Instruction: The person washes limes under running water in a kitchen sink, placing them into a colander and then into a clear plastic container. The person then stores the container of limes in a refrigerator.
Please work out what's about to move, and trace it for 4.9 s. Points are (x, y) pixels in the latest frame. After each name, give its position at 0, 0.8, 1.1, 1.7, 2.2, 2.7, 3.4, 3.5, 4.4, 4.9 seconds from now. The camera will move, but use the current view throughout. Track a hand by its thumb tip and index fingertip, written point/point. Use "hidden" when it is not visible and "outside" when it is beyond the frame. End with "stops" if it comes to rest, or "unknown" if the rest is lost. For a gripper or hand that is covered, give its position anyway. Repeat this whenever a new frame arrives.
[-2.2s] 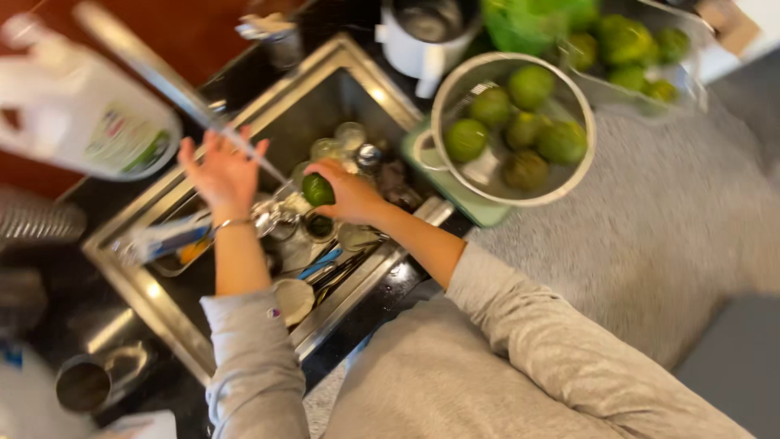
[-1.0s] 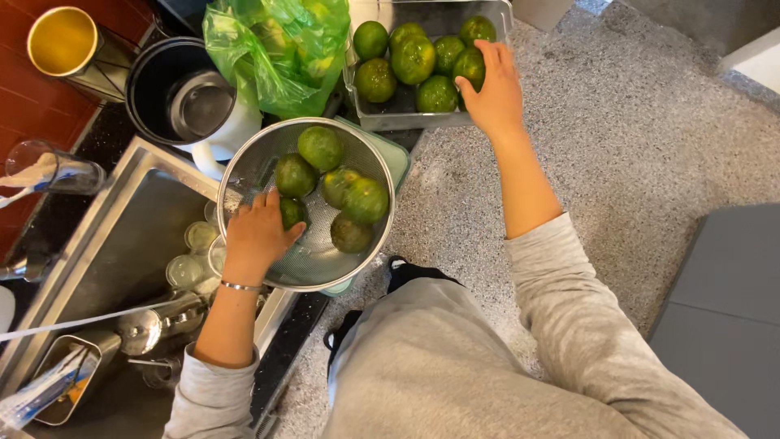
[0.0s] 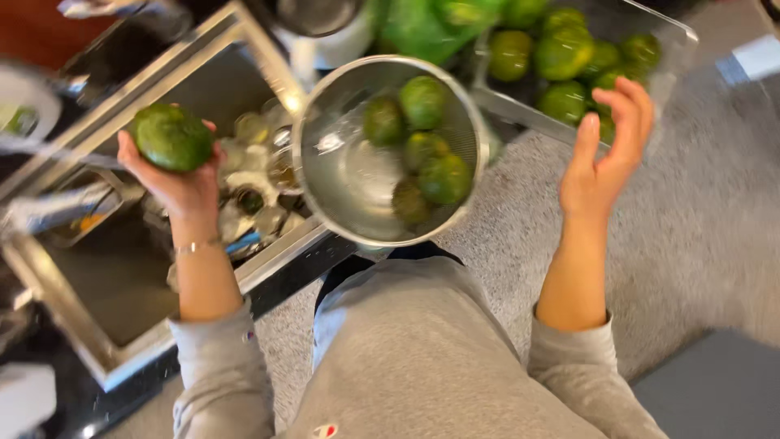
round green lime: (172, 137) (124, 164) (101, 165) (139, 170) (117, 178) (141, 172) (177, 144) (222, 102) (528, 43) (528, 43)
dark green lime: (383, 119) (383, 119) (383, 119) (383, 119) (383, 119) (383, 119) (383, 119) (383, 119) (380, 80) (171, 162)
left hand: (122, 140)/(178, 115) (101, 164)/(120, 149) (71, 167)/(82, 154) (101, 160)/(142, 153) (91, 173)/(113, 156) (102, 181)/(110, 159) (105, 195)/(103, 174) (141, 177)/(145, 158) (391, 106)/(380, 44) (130, 160)/(152, 141)
right hand: (583, 114)/(590, 98) (93, 164)/(93, 146) (92, 158)/(89, 152) (104, 151)/(101, 151) (75, 175)/(66, 172) (107, 182)/(127, 152) (159, 186)/(156, 120) (199, 155)/(214, 74) (526, 47)/(546, 12) (455, 90)/(463, 70)

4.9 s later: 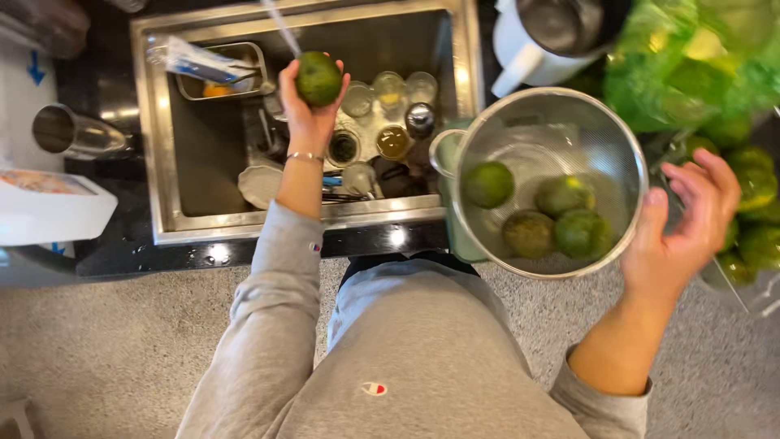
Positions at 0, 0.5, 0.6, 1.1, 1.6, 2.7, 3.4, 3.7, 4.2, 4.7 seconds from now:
dark green lime: (317, 79) (312, 72) (308, 72) (273, 66) (308, 71) (332, 136) (758, 177) (712, 125) hidden hidden
green lime with orange-yellow patch: (487, 184) (487, 184) (487, 184) (487, 184) (487, 184) (487, 184) (511, 159) (496, 148) (416, 69) (303, 75)
left hand: (293, 59)/(316, 54) (292, 48)/(297, 39) (298, 52)/(301, 45) (226, 44)/(255, 45) (276, 40)/(292, 35) (262, 61)/(259, 43) (504, 186)/(540, 154) (488, 174)/(527, 152) (404, 34)/(436, 41) (275, 49)/(295, 47)
right hand: (645, 186)/(661, 173) (296, 80)/(308, 55) (290, 60)/(297, 38) (293, 99)/(311, 63) (285, 63)/(292, 46) (332, 150)/(324, 108) (734, 167)/outside (726, 127)/(761, 123) outside (354, 137)/(353, 109)

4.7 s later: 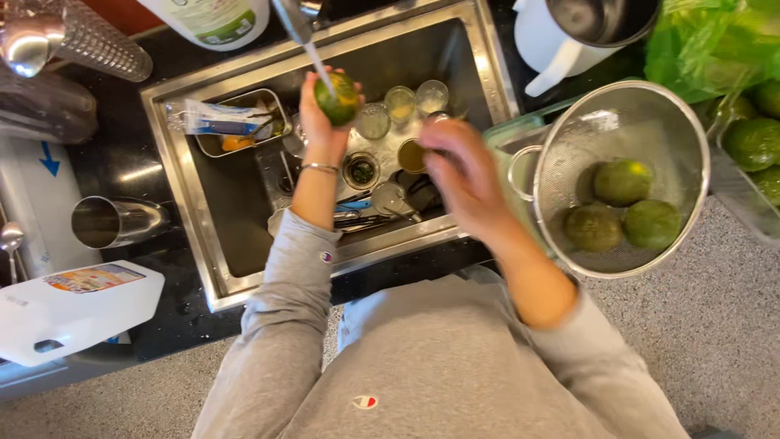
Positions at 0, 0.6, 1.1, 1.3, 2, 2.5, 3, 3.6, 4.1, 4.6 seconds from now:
green lime with orange-yellow patch: (336, 96) (344, 94) (353, 98) (347, 96) (365, 87) (367, 95) (336, 97) (384, 127) (495, 66) outside
left hand: (311, 75)/(330, 71) (313, 76)/(330, 67) (323, 72)/(337, 65) (315, 83)/(328, 76) (330, 69)/(349, 69) (344, 93)/(349, 71) (328, 102)/(311, 72) (360, 118)/(327, 73) (435, 105)/(434, 69) (658, 225)/(693, 195)
right hand: (441, 159)/(435, 131) (343, 83)/(337, 69) (348, 97)/(355, 67) (341, 95)/(344, 71) (375, 66)/(363, 67) (348, 112)/(355, 69) (332, 123)/(339, 88) (377, 153)/(390, 100) (479, 108)/(552, 35) outside

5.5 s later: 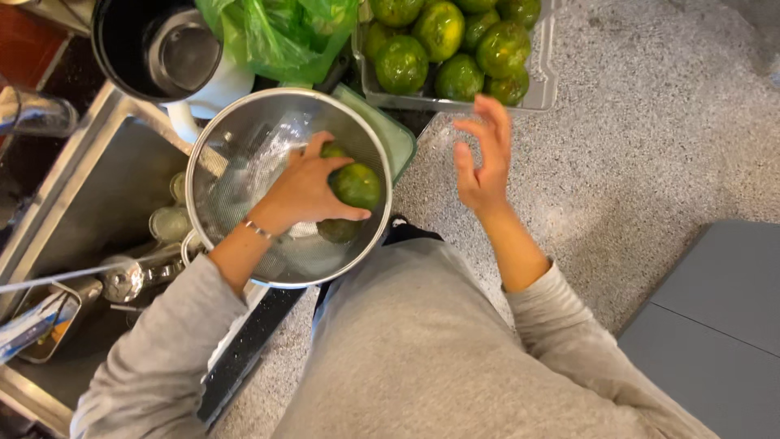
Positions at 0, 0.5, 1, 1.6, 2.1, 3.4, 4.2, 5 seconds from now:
green lime with small yellow spot: (334, 156) (245, 187) (100, 320) (166, 268) (96, 257) (86, 258) (131, 239) (60, 278)
large green lime: (356, 187) (193, 198) (9, 349) (53, 248) (26, 297) (6, 340) (54, 263) outside
left hand: (365, 223)/(351, 168) (186, 236)/(210, 158) outside/(40, 322) (10, 259)/(39, 234) outside/(9, 281) outside (4, 262)/(43, 241) outside
right hand: (462, 144)/(459, 129) (414, 215)/(412, 191) (91, 370)/(47, 316) (144, 270)/(158, 251) (65, 245)/(67, 238) (47, 249)/(53, 238) (120, 221)/(111, 238) (19, 266)/(35, 285)

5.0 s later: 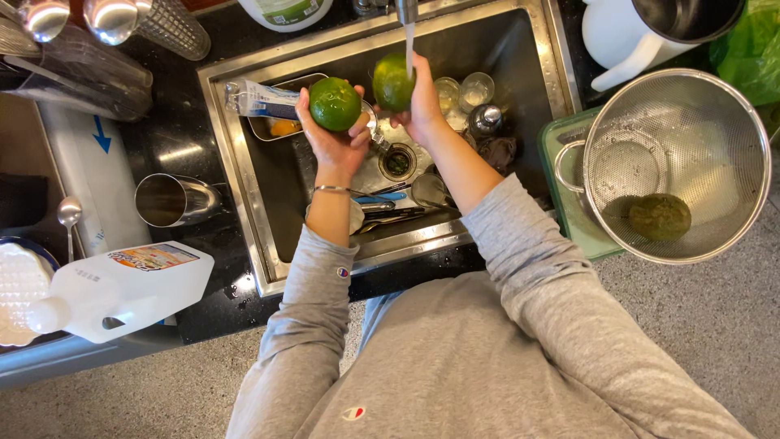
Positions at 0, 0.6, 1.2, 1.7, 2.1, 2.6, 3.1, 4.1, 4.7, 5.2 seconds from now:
green lime with small yellow spot: (394, 82) (478, 111) (450, 99) (415, 147) (409, 151) (401, 154) (491, 114) outside outside outside
large green lime: (334, 104) (424, 74) (360, 136) (319, 175) (342, 174) (343, 168) (390, 129) outside outside outside
left hand: (297, 89)/(343, 86) (418, 54)/(436, 60) (328, 112)/(372, 120) (330, 180)/(319, 147) (338, 165)/(344, 151) (346, 164)/(343, 149) (403, 137)/(386, 91) outside outside outside
right hand: (412, 51)/(382, 72) (515, 98)/(470, 99) (447, 94)/(445, 85) (423, 152)/(419, 118) (415, 146)/(416, 133) (418, 143)/(409, 135) (495, 148)/(544, 85) outside outside outside

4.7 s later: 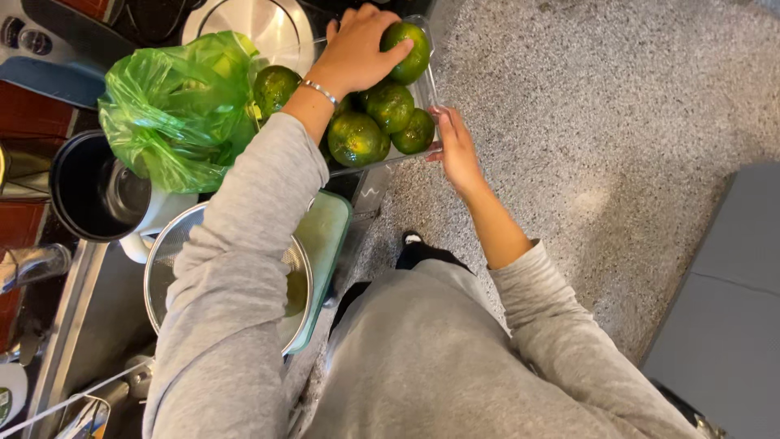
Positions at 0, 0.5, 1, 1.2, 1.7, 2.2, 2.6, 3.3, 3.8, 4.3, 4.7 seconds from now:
large green lime: (405, 51) (398, 45) (387, 36) (387, 36) (387, 36) hidden hidden hidden hidden hidden hidden
brownish green lime: (295, 291) (295, 291) (295, 291) (295, 291) (277, 296) (256, 302) (77, 426) (85, 394) (94, 393) (87, 407) (98, 399)
left hand: (407, 53)/(397, 27) (393, 48)/(389, 18) (387, 78)/(373, 29) (296, 185)/(280, 127) (44, 415)/(66, 394) (39, 393)/(75, 386) outside/(48, 412) (40, 423)/(49, 404) (48, 424)/(61, 409) (61, 418)/(82, 389) (24, 437)/(55, 395)
right hand: (443, 118)/(431, 110) (446, 105)/(431, 104) (460, 111)/(457, 94) (463, 139)/(463, 115) (249, 369)/(208, 334) (220, 369)/(199, 325) outside (54, 433)/(46, 413) (58, 415)/(62, 406) outside (82, 437)/(54, 407)

